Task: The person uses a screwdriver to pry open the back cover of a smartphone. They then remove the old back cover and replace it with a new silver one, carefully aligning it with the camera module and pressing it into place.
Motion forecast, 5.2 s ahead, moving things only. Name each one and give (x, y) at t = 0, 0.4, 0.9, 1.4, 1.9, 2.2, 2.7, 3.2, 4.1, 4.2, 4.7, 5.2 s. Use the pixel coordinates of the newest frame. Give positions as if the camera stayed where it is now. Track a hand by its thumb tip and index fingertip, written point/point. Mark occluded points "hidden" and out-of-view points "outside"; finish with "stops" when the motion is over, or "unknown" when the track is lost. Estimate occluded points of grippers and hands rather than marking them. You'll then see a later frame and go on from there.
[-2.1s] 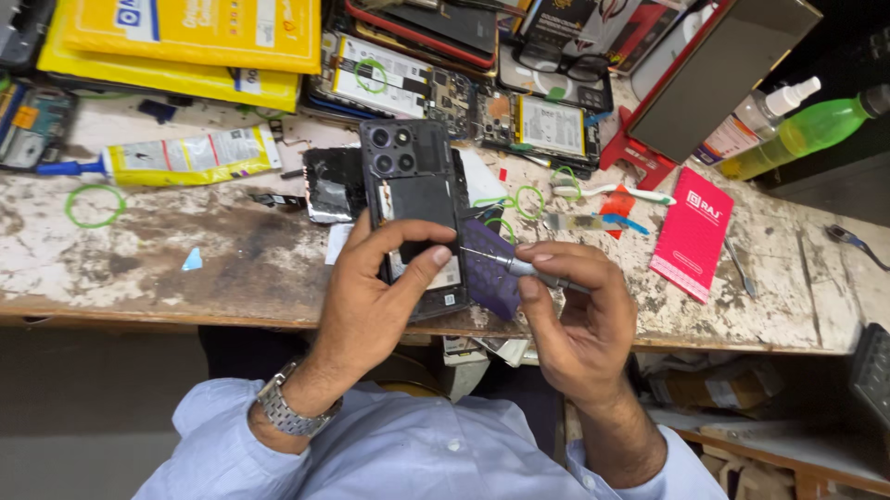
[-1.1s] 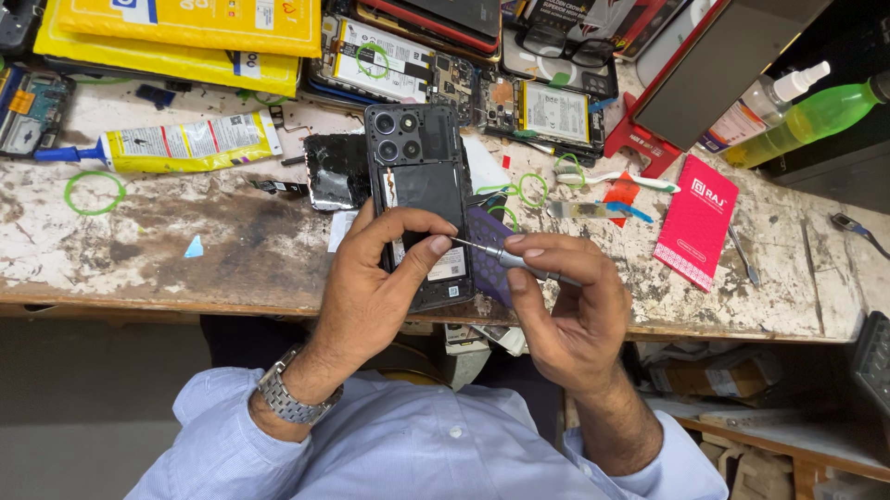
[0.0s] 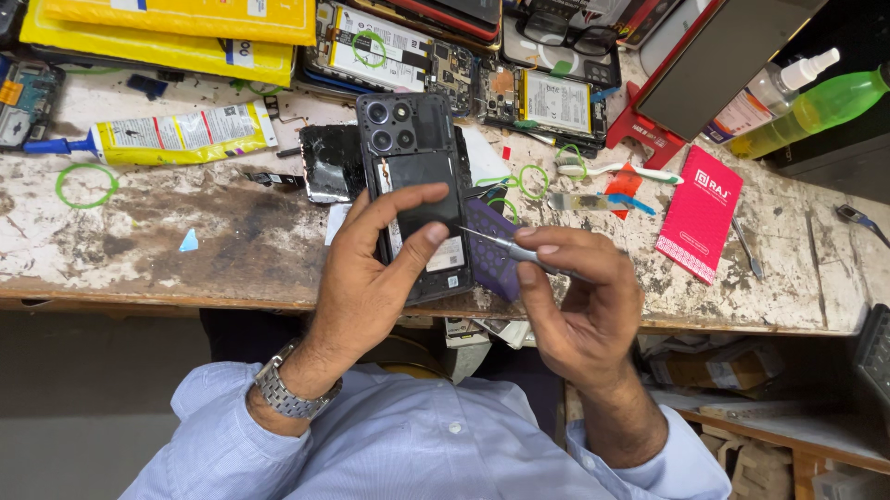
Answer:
black smartphone with exposed back: (414, 192) (404, 176) stops
silver precision screwdriver: (526, 254) (515, 279) (498, 276) (485, 278) (495, 276) (491, 279) (483, 276) (480, 276) (479, 276) (479, 276) (490, 276) (503, 276)
left hand: (441, 233)/(439, 194) (423, 244)/(435, 179) (423, 244)/(434, 172) (422, 247)/(434, 175) (420, 247)/(431, 175) (421, 245)/(432, 174) (420, 246)/(430, 175) (421, 246)/(428, 175) (419, 246)/(429, 176) (420, 245)/(430, 175) (422, 245)/(430, 175) (429, 249)/(421, 174)
right hand: (525, 266)/(550, 255) (515, 288)/(535, 280) (493, 286)/(508, 278) (487, 295)/(493, 286) (493, 286)/(505, 277) (491, 295)/(500, 287) (487, 301)/(494, 295) (485, 305)/(492, 299) (485, 307)/(488, 299) (481, 306)/(488, 297) (487, 289)/(502, 281) (498, 285)/(524, 278)

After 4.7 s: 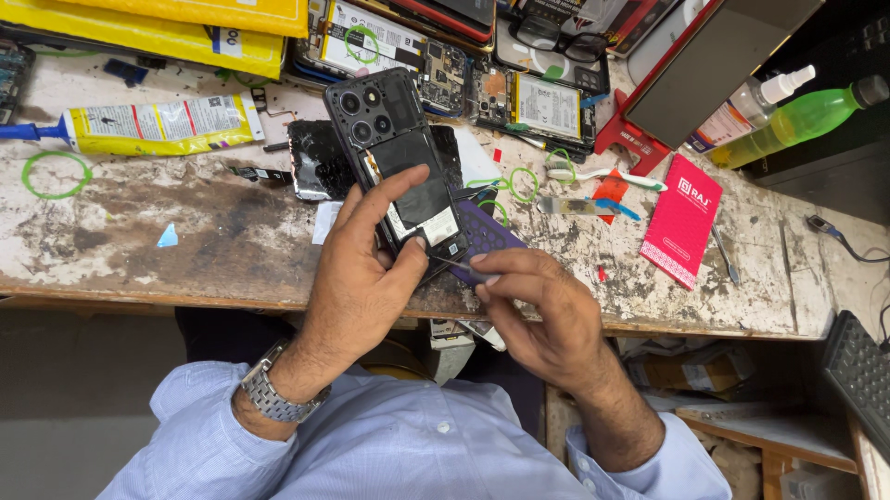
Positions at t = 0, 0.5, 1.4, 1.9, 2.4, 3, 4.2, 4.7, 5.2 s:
black smartphone with exposed back: (398, 169) (393, 167) (398, 167) (404, 165) (380, 136) (383, 138) (405, 152) (389, 153) (391, 163)
silver precision screwdriver: (484, 275) (498, 275) (473, 273) (482, 265) hidden hidden hidden (596, 234) (548, 234)
left hand: (414, 243)/(424, 171) (422, 247)/(416, 170) (423, 245)/(419, 168) (425, 241)/(426, 167) (400, 206)/(393, 126) (397, 208)/(391, 127) (426, 224)/(415, 149) (410, 218)/(394, 152) (413, 209)/(411, 175)
right hand: (480, 288)/(497, 281) (492, 284)/(519, 278) (482, 290)/(487, 277) (480, 295)/(495, 254) (458, 261)/(441, 230) (455, 268)/(435, 242) (462, 298)/(452, 257) (576, 232)/(605, 214) (523, 233)/(545, 214)

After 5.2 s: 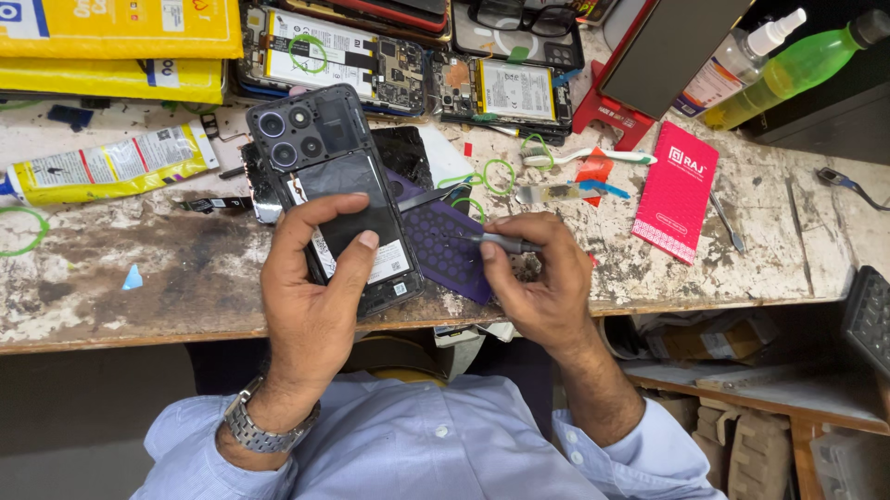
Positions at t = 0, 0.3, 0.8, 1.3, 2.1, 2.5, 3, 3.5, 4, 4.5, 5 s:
black smartphone with exposed back: (335, 197) (344, 203) (372, 219) (372, 218) (375, 219) (391, 226) (395, 231) (394, 232) (391, 233) (392, 228) (389, 234)
silver precision screwdriver: (512, 244) (499, 244) (490, 264) (482, 267) (479, 269) (522, 228) (495, 220) (492, 202) (488, 197) (483, 190) hidden
left hand: (366, 239)/(358, 206) (378, 242)/(372, 215) (406, 256)/(406, 236) (400, 251)/(404, 241) (403, 255)/(408, 242) (398, 262)/(414, 219) (403, 268)/(422, 225) (401, 265)/(420, 226) (397, 267)/(413, 226) stops
right hand: (487, 245)/(506, 226) (479, 245)/(497, 225) (474, 272)/(503, 256) (468, 275)/(497, 262) (465, 279)/(496, 264) (502, 232)/(535, 217) (485, 228)/(509, 215) (485, 228)/(499, 190) (486, 220)/(484, 173) (475, 224)/(477, 193) (472, 233)/(469, 190)

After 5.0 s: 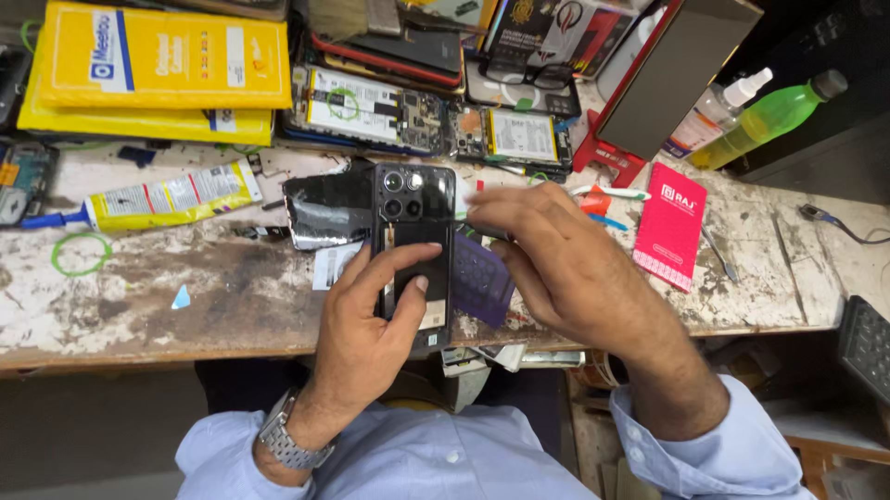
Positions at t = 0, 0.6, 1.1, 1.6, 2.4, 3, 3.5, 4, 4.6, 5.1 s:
black smartphone with exposed back: (412, 254) (414, 250) (526, 236) (535, 245) (554, 283) (551, 290) (409, 196) (373, 192) (373, 256) (381, 254)
silver precision screwdriver: hidden hidden (549, 278) (552, 296) hidden hidden hidden hidden (531, 277) (480, 281)
left hand: (419, 281)/(432, 245) (421, 279)/(343, 180) (490, 294)/(474, 201) (493, 306)/(504, 222) (521, 359)/(511, 221) (516, 356)/(517, 233) (421, 241)/(426, 180) (375, 230)/(335, 152) (399, 287)/(401, 266) (401, 285)/(402, 271)
right hand: (486, 248)/(485, 211) (495, 224)/(499, 196) (484, 291)/(589, 157) (497, 301)/(600, 173) (562, 347)/(615, 185) (551, 358)/(616, 193) (599, 207)/(576, 200) (553, 216)/(580, 191) (521, 286)/(567, 259) (466, 294)/(508, 260)

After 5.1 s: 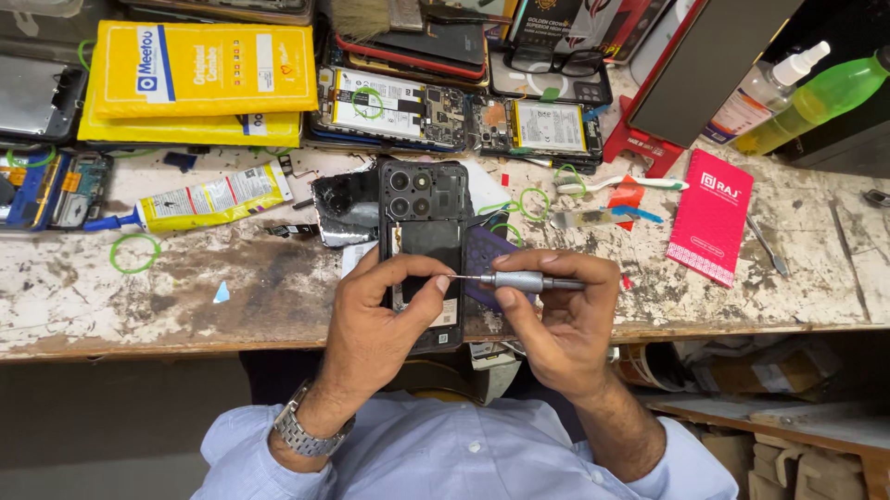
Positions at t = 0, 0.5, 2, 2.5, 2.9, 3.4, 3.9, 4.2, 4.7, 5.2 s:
black smartphone with exposed back: (423, 253) (424, 253) (435, 262) (415, 252) (415, 253) (432, 259) (432, 258) (435, 260) stops
silver precision screwdriver: (521, 281) (521, 290) (533, 275) (571, 266) (545, 268) (546, 268) (591, 273) (499, 294) (577, 267) (645, 244)
left hand: (442, 283)/(443, 270) (436, 281)/(439, 271) (452, 293)/(446, 282) (437, 275)/(425, 235) (436, 274)/(428, 237) (452, 281)/(456, 258) (452, 277)/(451, 265) (452, 279)/(451, 265) (455, 287)/(454, 273) (444, 280)/(447, 272)
right hand: (507, 294)/(551, 261) (504, 304)/(547, 277) (526, 281)/(564, 254) (556, 272)/(598, 250) (527, 275)/(560, 253) (535, 278)/(578, 250) (574, 261)/(603, 230) (474, 284)/(475, 267) (476, 294)/(472, 271) (619, 210)/(624, 225)

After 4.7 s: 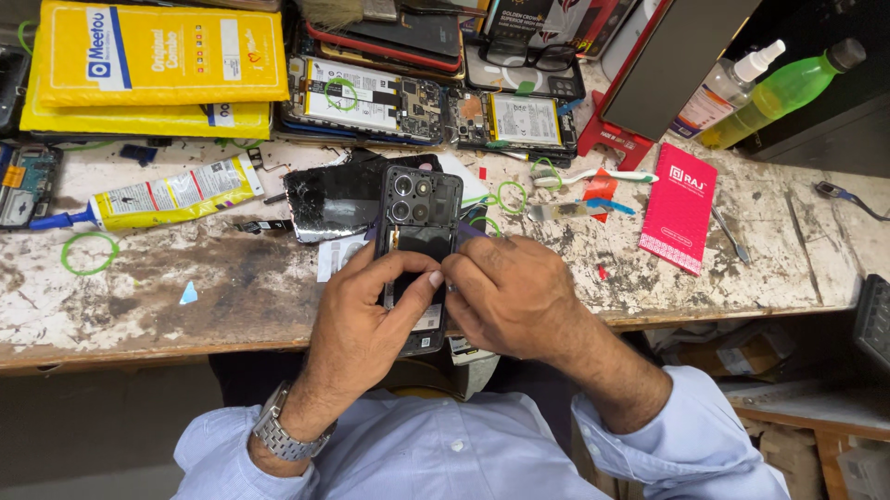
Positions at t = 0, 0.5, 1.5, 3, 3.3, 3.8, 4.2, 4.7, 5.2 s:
silver precision screwdriver: (555, 257) (620, 233) (502, 269) (496, 275) (508, 255) (483, 248) (507, 217) (487, 249) (482, 249)
left hand: (433, 280)/(432, 266) (422, 273)/(425, 265) (407, 269)/(414, 260) (411, 272)/(424, 248) (404, 277)/(367, 180) (411, 283)/(358, 179) stops
right hand: (454, 287)/(450, 263) (594, 200)/(599, 214) (508, 279)/(548, 258) (502, 292)/(533, 280) (510, 275)/(543, 266) (488, 268)/(514, 260) (507, 228)/(536, 223) (491, 269)/(520, 264) (488, 270)/(511, 265)

